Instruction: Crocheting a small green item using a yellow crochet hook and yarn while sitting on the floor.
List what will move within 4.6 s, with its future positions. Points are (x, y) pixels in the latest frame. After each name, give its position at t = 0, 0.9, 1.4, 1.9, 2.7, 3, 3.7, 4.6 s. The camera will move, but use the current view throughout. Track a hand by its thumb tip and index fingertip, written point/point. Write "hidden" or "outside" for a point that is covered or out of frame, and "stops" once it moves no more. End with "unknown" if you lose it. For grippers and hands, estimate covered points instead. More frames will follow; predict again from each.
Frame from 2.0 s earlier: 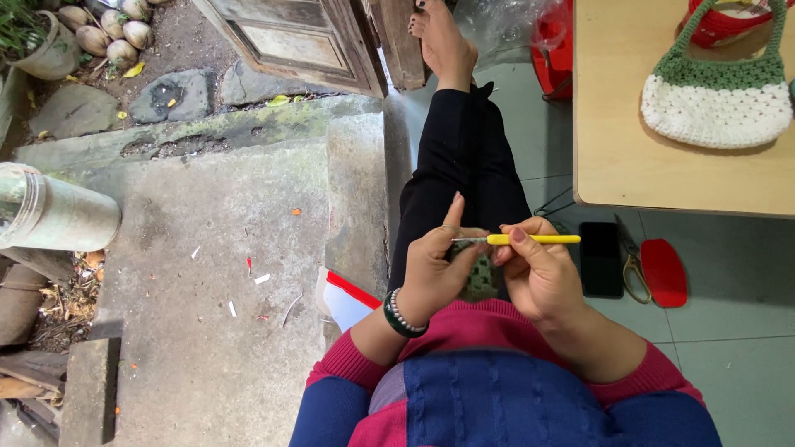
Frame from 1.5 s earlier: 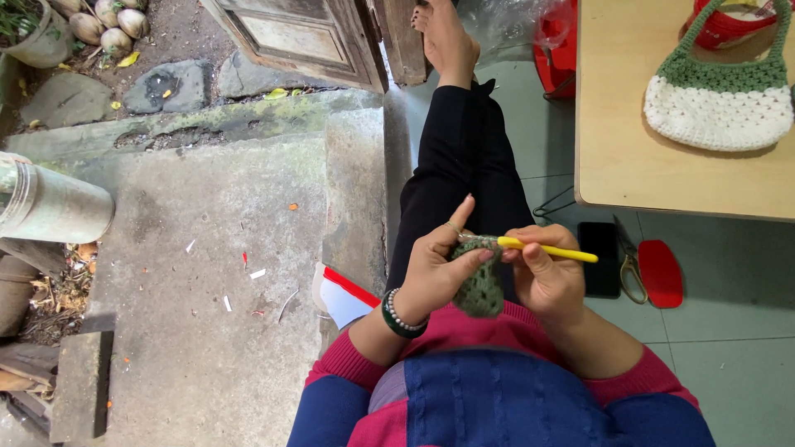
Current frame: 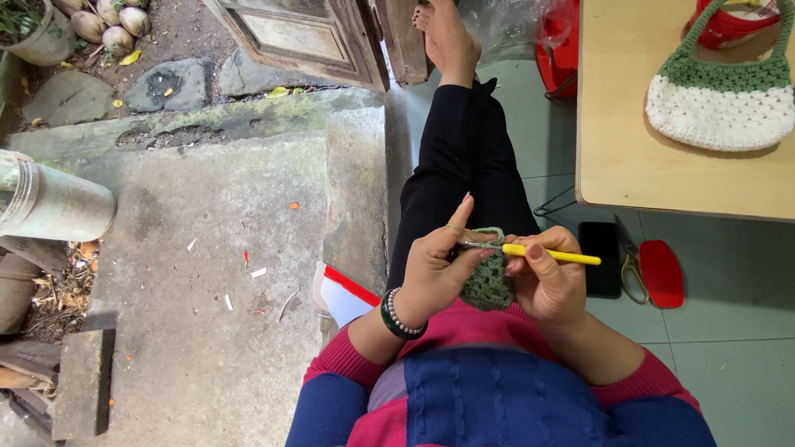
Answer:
yellow crochet hook: (534, 252) (551, 275) (565, 289) (564, 292) (533, 261) (525, 245) (554, 269) (523, 240)
small green crochet piece: (487, 272) (479, 296) (459, 309) (449, 305) (483, 257) (481, 246) (474, 296) (484, 271)
left hand: (486, 250)/(468, 196) (486, 270)/(480, 221) (475, 287)/(483, 271) (471, 286)/(486, 264) (484, 249)/(452, 204) (487, 242)/(451, 202) (484, 273)/(480, 220) (489, 259)/(480, 198)
right hand: (532, 245)/(525, 247) (535, 282)/(536, 273) (540, 298)/(541, 290) (544, 305)/(538, 293) (525, 253)/(522, 249) (527, 239)/(521, 234) (540, 279)/(542, 271) (525, 232)/(518, 232)

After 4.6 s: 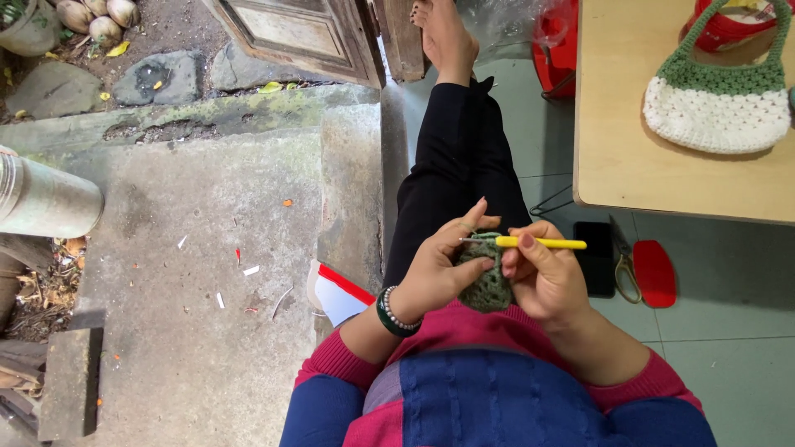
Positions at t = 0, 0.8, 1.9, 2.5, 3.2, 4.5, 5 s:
yellow crochet hook: (524, 242) (506, 233) (562, 279) (524, 232) (560, 243) (529, 240) (530, 236)
small green crochet piece: (484, 273) (467, 232) (454, 310) (486, 279) (470, 296) (488, 275) (485, 274)
left hand: (490, 261)/(482, 199) (479, 228)/(440, 195) (471, 287)/(489, 240) (496, 280)/(497, 241) (477, 273)/(494, 235) (477, 244)/(490, 197) (489, 248)/(497, 230)
right hand: (526, 234)/(519, 234) (515, 225)/(506, 222) (544, 289)/(544, 278) (522, 227)/(522, 226) (550, 244)/(548, 240) (536, 231)/(524, 234) (534, 227)/(524, 227)

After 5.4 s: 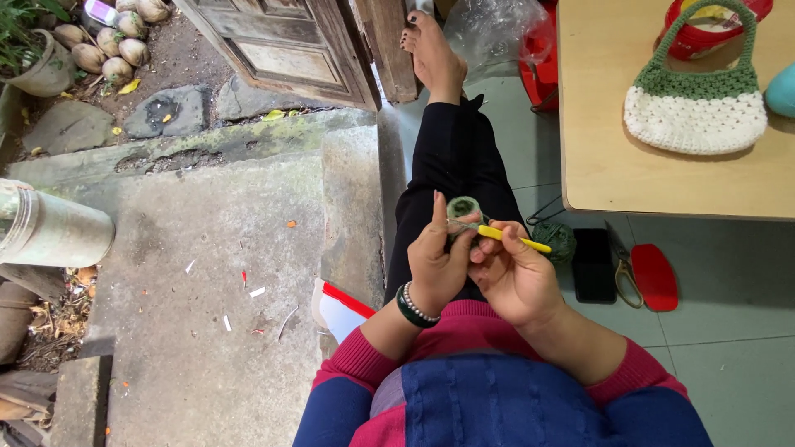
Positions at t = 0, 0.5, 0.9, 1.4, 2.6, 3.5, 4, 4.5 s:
yellow crochet hook: (502, 235) (540, 267) (554, 277) (513, 242) (542, 242) (559, 251) (556, 264) (548, 266)
small green crochet piece: (465, 223) (464, 285) (456, 293) (474, 281) (477, 266) (472, 273) (470, 270) (469, 265)
left hand: (474, 227)/(444, 192) (472, 264)/(463, 214) (470, 279)/(481, 264) (484, 264)/(465, 199) (476, 254)/(443, 197) (478, 262)/(453, 198) (476, 257)/(459, 199) (475, 251)/(462, 202)
right hand: (511, 227)/(499, 224) (524, 271)/(520, 261) (540, 283)/(534, 275) (519, 232)/(508, 234) (534, 234)/(526, 232) (546, 246)/(541, 246) (533, 262)/(533, 258) (526, 257)/(527, 256)

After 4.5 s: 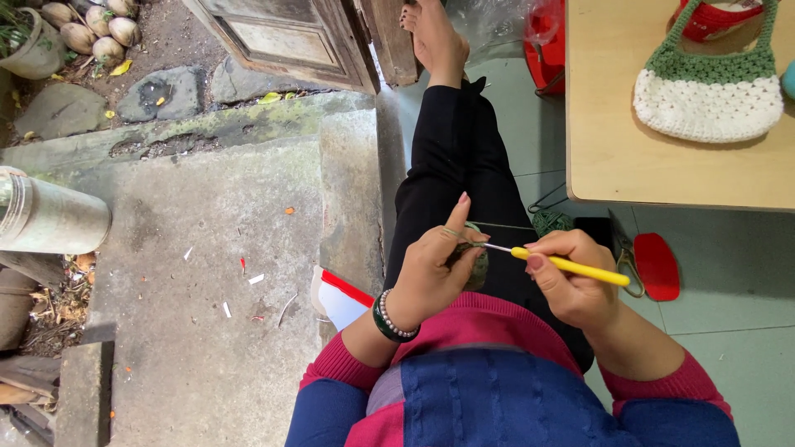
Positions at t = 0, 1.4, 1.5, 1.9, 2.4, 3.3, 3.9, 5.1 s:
yellow crochet hook: (554, 262) (548, 259) (548, 259) (544, 251) (529, 265) (518, 231) (508, 221) (537, 247)
small green crochet piece: (472, 261) (472, 258) (472, 257) (469, 260) (459, 263) (472, 276) (471, 270) (474, 279)
left hand: (478, 246)/(465, 195) (470, 246)/(449, 192) (470, 247)/(448, 193) (468, 247)/(447, 192) (461, 246)/(445, 192) (474, 256)/(444, 188) (476, 261)/(448, 188) (471, 252)/(439, 188)
right hand: (531, 253)/(532, 252) (535, 250)/(534, 251) (535, 251)/(533, 251) (533, 242)/(529, 243) (512, 264)/(511, 259) (521, 221)/(512, 223) (514, 209)/(503, 212) (529, 251)/(524, 239)

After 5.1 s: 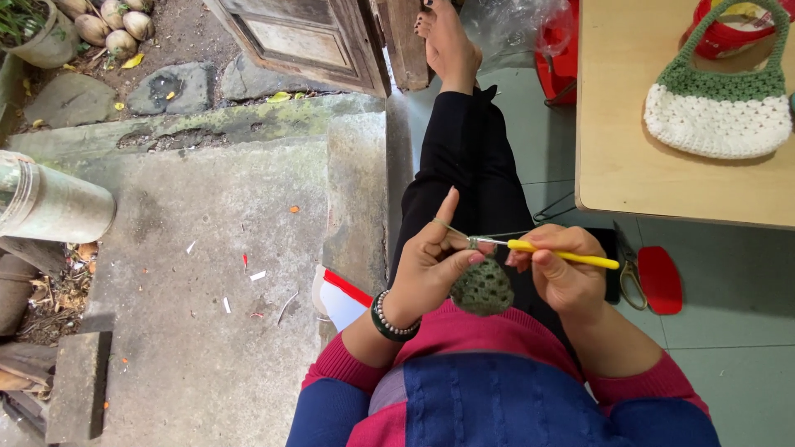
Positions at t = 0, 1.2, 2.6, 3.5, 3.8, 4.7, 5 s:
yellow crochet hook: (544, 251) (518, 223) (556, 241) (541, 253) (520, 238) (526, 243) (548, 252)
small green crochet piece: (481, 281) (486, 289) (467, 298) (483, 262) (484, 272) (477, 242) (474, 282)
left hand: (478, 255)/(449, 190) (488, 265)/(455, 183) (476, 278)/(480, 207) (468, 256)/(486, 237) (487, 261)/(472, 190) (474, 241)/(437, 188) (476, 255)/(456, 193)
right hand: (537, 255)/(532, 243) (515, 210)/(511, 213) (537, 241)/(537, 236) (542, 249)/(523, 257) (524, 228)/(512, 229) (525, 244)/(518, 233) (531, 259)/(525, 248)

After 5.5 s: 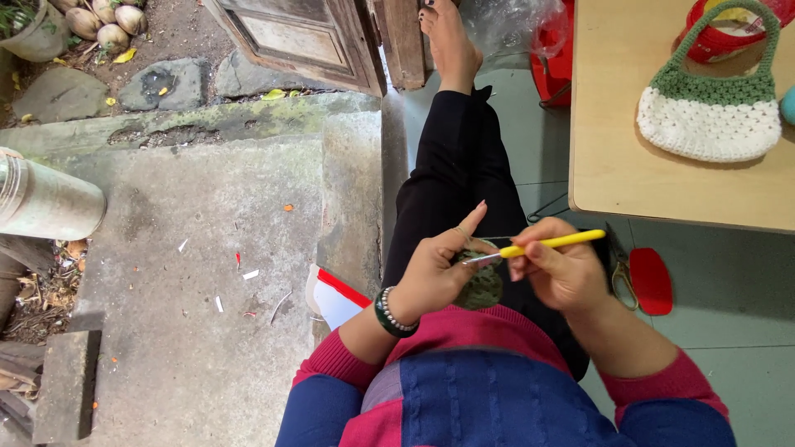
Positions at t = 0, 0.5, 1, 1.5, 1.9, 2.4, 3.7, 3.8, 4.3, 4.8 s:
yellow crochet hook: (533, 247) (514, 235) (513, 233) (540, 259) (553, 274) (540, 258) (534, 251) (543, 258) (563, 252) (532, 235)
small green crochet piece: (477, 276) (473, 275) (468, 239) (467, 281) (458, 294) (484, 271) (480, 256) (483, 284) (470, 283) (488, 272)
left hand: (479, 261)/(481, 204) (483, 250)/(461, 187) (475, 233)/(438, 181) (474, 257)/(461, 198) (475, 272)/(482, 215) (493, 263)/(480, 199) (480, 246)/(455, 193) (479, 251)/(459, 197) (477, 259)/(481, 215) (491, 253)/(475, 199)
right hand: (532, 247)/(521, 242) (517, 223)/(508, 223) (519, 232)/(510, 223) (521, 261)/(519, 254) (534, 276)/(528, 271) (534, 257)/(528, 250) (530, 256)/(527, 245) (531, 261)/(530, 253) (554, 258)/(548, 254) (526, 226)/(523, 225)

